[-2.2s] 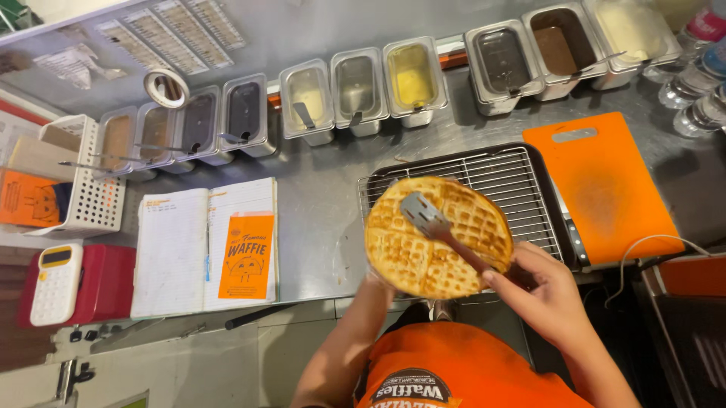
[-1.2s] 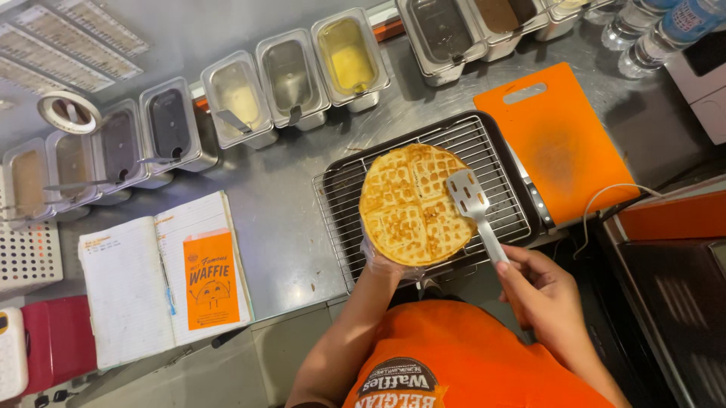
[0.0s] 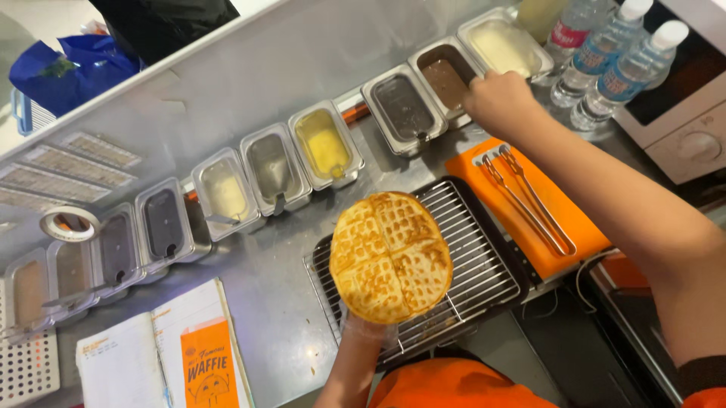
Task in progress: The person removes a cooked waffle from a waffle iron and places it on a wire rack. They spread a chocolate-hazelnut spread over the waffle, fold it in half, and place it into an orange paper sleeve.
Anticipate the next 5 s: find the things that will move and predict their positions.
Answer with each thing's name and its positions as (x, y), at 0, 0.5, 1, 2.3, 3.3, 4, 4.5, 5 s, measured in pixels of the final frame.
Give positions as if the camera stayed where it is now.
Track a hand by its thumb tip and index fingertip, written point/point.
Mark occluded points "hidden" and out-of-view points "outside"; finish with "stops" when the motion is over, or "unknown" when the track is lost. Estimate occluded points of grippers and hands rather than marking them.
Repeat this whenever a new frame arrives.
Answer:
round waffle: (390, 257) (356, 261) (365, 141) (409, 71) (402, 279) (415, 275) stops
chocolate spreading spatula: (463, 105) (456, 88) (470, 77) (456, 28) (471, 280) (460, 257) (454, 273) (462, 303)
left hand: (355, 266)/(381, 252) (324, 274)/(348, 252) (321, 160)/(346, 131) (359, 64)/(389, 44) (357, 230)/(400, 245) (398, 249)/(396, 222) stops
right hand: (483, 105)/(483, 105) (466, 95)/(472, 97) (500, 83)/(499, 80) (494, 41)/(485, 40) (505, 305)/(502, 289) (490, 280)/(476, 263) (485, 295)/(472, 277) (499, 326)/(480, 307)

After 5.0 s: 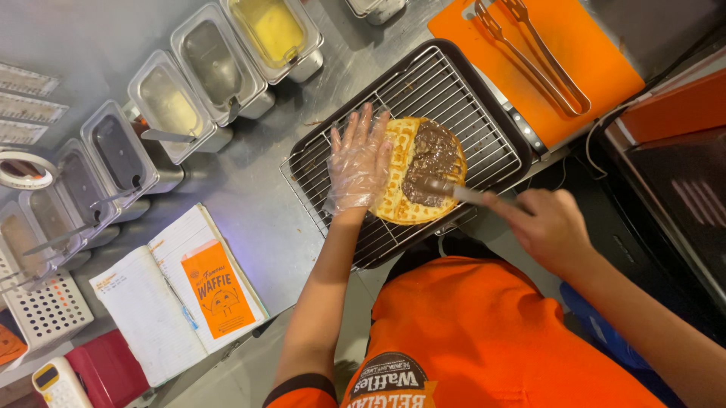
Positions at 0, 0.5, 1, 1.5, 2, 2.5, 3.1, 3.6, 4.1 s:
round waffle: (413, 171) (415, 167) (413, 168) (410, 168) (410, 168) (412, 167) (414, 167) (420, 168) (442, 160)
chocolate spreading spatula: (465, 194) (474, 149) (483, 199) (464, 228) (448, 228) (483, 218) (504, 192) (497, 204) (499, 209)
left hand: (389, 141)/(385, 110) (389, 142)/(386, 110) (388, 140)/(386, 109) (386, 140)/(384, 109) (385, 140)/(384, 109) (387, 140)/(384, 110) (388, 140)/(374, 106) (403, 164)/(380, 154) (471, 215)/(465, 169)
right hand: (508, 213)/(486, 196) (509, 180)/(491, 159) (526, 235)/(505, 211) (508, 254)/(486, 231) (494, 253)/(465, 232) (528, 249)/(505, 225) (542, 231)/(526, 205) (533, 240)/(518, 215) (534, 243)/(520, 218)

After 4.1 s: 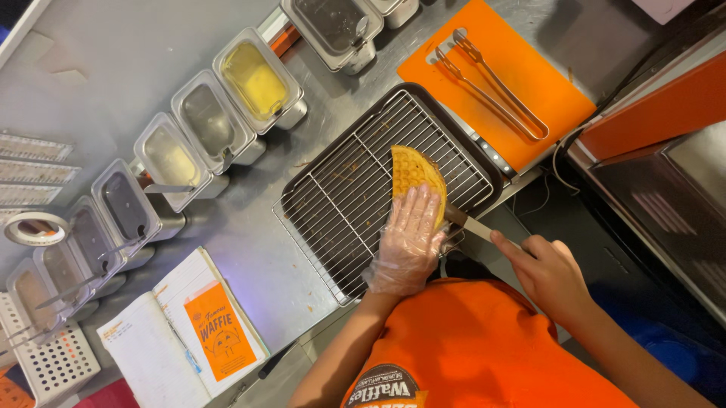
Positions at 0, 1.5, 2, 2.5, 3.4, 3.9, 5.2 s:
left hand: (448, 235)/(436, 193) (327, 256)/(344, 210) (432, 226)/(486, 211) (463, 263)/(477, 260) (456, 267)/(446, 247) (456, 256)/(454, 239) (322, 279)/(318, 259)
right hand: (511, 257)/(494, 234) (400, 28)/(415, 41) (511, 195)/(511, 202) (517, 248)/(518, 212) (469, 240)/(458, 241) (458, 220)/(459, 226) (517, 219)/(509, 221)

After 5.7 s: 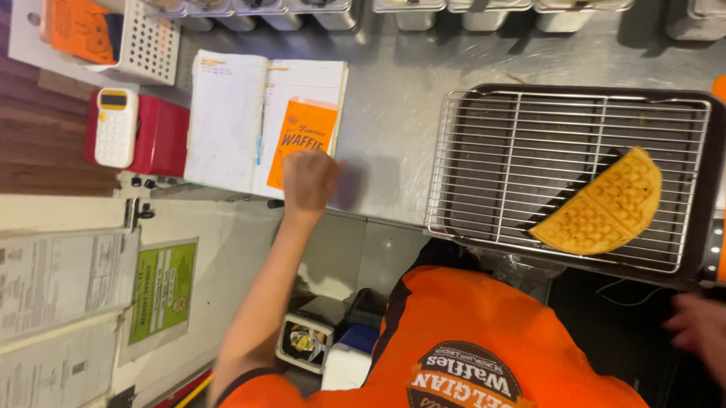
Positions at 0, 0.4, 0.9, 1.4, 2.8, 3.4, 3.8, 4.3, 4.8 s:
round waffle: (605, 206) (605, 206) (605, 206) (605, 206) (605, 206) (605, 206) (605, 206) (605, 206) (577, 184)
metal tongs: outside outside outside (659, 257) (630, 313) (635, 335) (584, 316) (682, 290) (638, 246)
orange paper sleeve: (303, 142) (307, 141) (326, 134) (524, 218) (509, 217) (586, 276) (548, 219) (475, 147) (467, 152)
left hand: (335, 170)/(329, 167) (306, 145)/(269, 125) (313, 128)/(304, 124) (521, 191)/(532, 190) (548, 205)/(540, 209) (586, 295)/(629, 153) (589, 245)/(574, 105) (469, 130)/(450, 77) (444, 148)/(432, 89)

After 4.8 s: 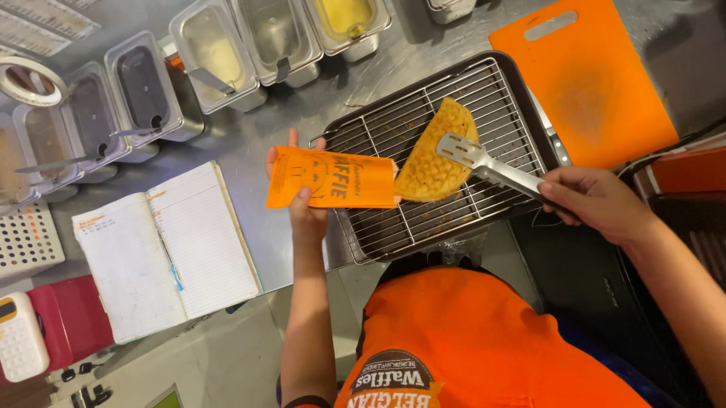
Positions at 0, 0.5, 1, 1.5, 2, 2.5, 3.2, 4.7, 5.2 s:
round waffle: (438, 153) (441, 136) (449, 121) (463, 155) (464, 196) (454, 224) (447, 238) hidden hidden
metal tongs: (506, 175) (486, 180) (454, 181) (469, 211) (484, 219) (500, 213) (503, 212) (452, 114) (452, 114)
orange paper sleeve: (332, 178) (353, 166) (348, 142) (354, 130) (370, 182) (397, 204) (423, 219) hidden hidden
left hand: (307, 186)/(274, 146) (332, 185)/(282, 148) (364, 150)/(365, 130) (359, 153)/(371, 133) (301, 164)/(320, 129) (387, 194)/(391, 186) (416, 241)/(412, 168) unknown
right hand: (546, 188)/(536, 198) (521, 203)/(507, 212) (481, 229)/(473, 222) (489, 241)/(480, 228) (510, 251)/(508, 237) (533, 245)/(535, 218) (564, 246)/(536, 219) (496, 140)/(500, 145) (532, 152)/(528, 147)

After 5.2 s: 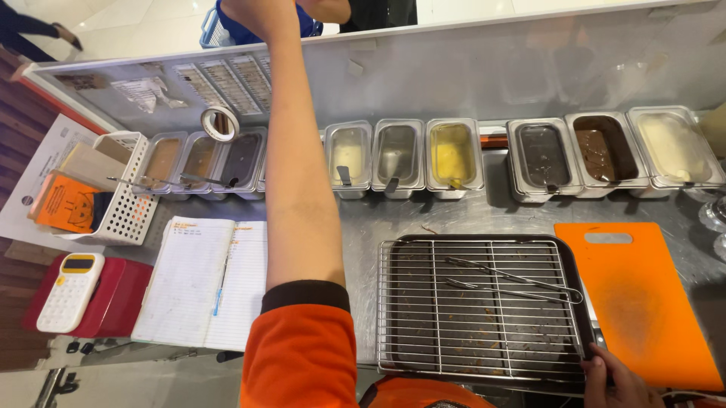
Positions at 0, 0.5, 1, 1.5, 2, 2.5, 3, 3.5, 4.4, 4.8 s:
clear plastic container lid: hidden hidden hidden (652, 86) (653, 145) (659, 149) (669, 160) (658, 163) stops
right hand: (598, 361)/(593, 354) (605, 375)/(607, 363) (612, 388)/(622, 368) outside outside outside outside outside outside outside

